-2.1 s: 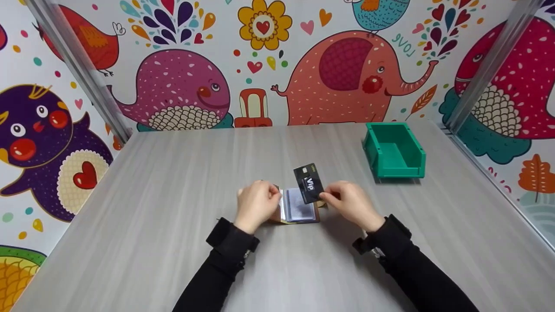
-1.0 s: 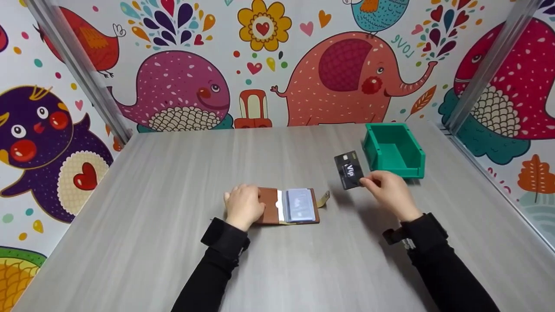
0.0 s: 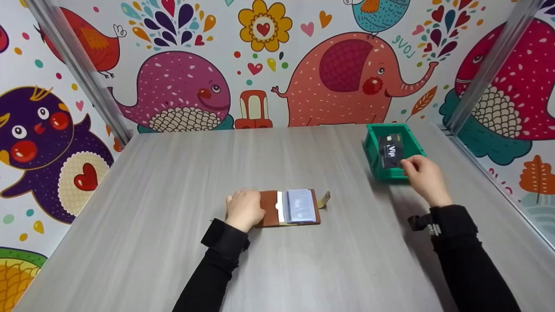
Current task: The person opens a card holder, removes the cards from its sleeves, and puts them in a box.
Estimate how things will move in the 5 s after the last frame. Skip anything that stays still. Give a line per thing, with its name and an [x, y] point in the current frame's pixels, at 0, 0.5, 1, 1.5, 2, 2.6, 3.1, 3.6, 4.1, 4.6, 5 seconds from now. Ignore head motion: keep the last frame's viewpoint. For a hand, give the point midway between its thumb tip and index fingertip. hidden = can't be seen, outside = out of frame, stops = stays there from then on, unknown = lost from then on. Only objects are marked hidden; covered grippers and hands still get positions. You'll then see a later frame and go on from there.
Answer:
black VIP card: [392, 151] [402, 146] [402, 146] [387, 159] stops
right hand: [403, 167] [412, 162] [412, 161] [408, 160] [408, 160] [395, 160] [371, 167] [342, 179] [323, 191] [311, 195] [308, 196]

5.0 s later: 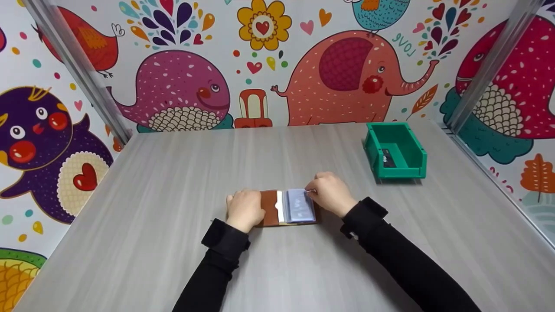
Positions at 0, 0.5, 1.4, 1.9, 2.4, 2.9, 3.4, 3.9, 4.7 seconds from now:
left hand: [260, 213] [261, 213] [261, 213] [260, 214] [264, 209] [284, 206] [293, 214] [291, 215] [286, 214]
right hand: [308, 196] [308, 199] [303, 204] [301, 207] stops

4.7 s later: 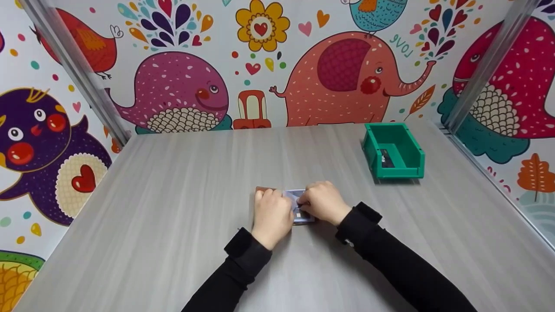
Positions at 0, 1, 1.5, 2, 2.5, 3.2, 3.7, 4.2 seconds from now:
left hand: [285, 215] [282, 210] [274, 208] [265, 208] [261, 212] [259, 216] stops

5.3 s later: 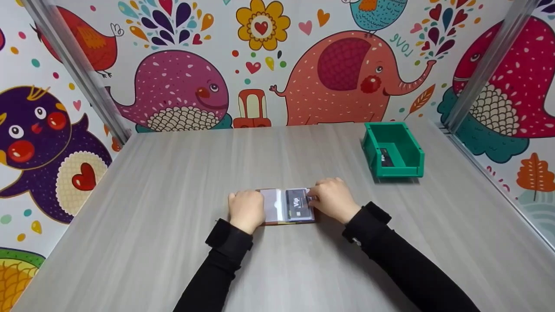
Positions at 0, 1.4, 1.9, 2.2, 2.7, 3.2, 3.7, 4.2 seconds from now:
left hand: [257, 213] [258, 213] [267, 210] [277, 209] [283, 211] [284, 213] stops

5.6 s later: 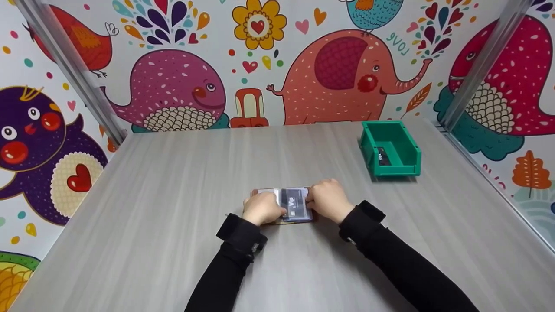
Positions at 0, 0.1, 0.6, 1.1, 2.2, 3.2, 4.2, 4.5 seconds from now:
black VIP card: [292, 203] [291, 203] [291, 202] [289, 203] [278, 201] [275, 186] [287, 186] [290, 186]
left hand: [281, 214] [280, 214] [280, 212] [280, 213] [266, 211] [262, 201] [274, 203] [276, 203]
right hand: [308, 210] [309, 210] [308, 209] [307, 209] [307, 209] [306, 203] [299, 200] [299, 201]

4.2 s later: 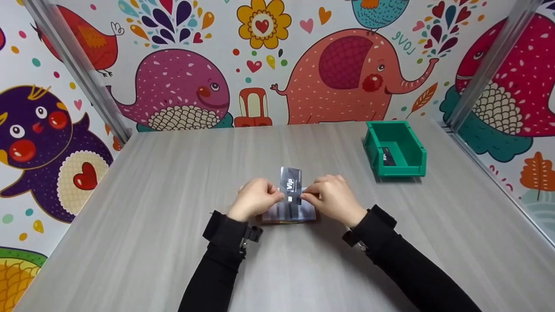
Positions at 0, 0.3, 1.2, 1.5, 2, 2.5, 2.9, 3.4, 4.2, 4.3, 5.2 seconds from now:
black VIP card: [290, 185] [293, 186] [295, 187] [296, 186] [296, 185] [302, 182] [319, 173] [343, 161] [377, 149] [381, 148] [402, 145]
left hand: [277, 203] [280, 203] [283, 205] [284, 204] [285, 204] [280, 200] [264, 200] [260, 205] stops
right hand: [302, 200] [302, 202] [305, 201] [306, 200] [308, 201] [314, 196] [331, 185] [354, 174] [388, 162] [392, 161] [412, 157]

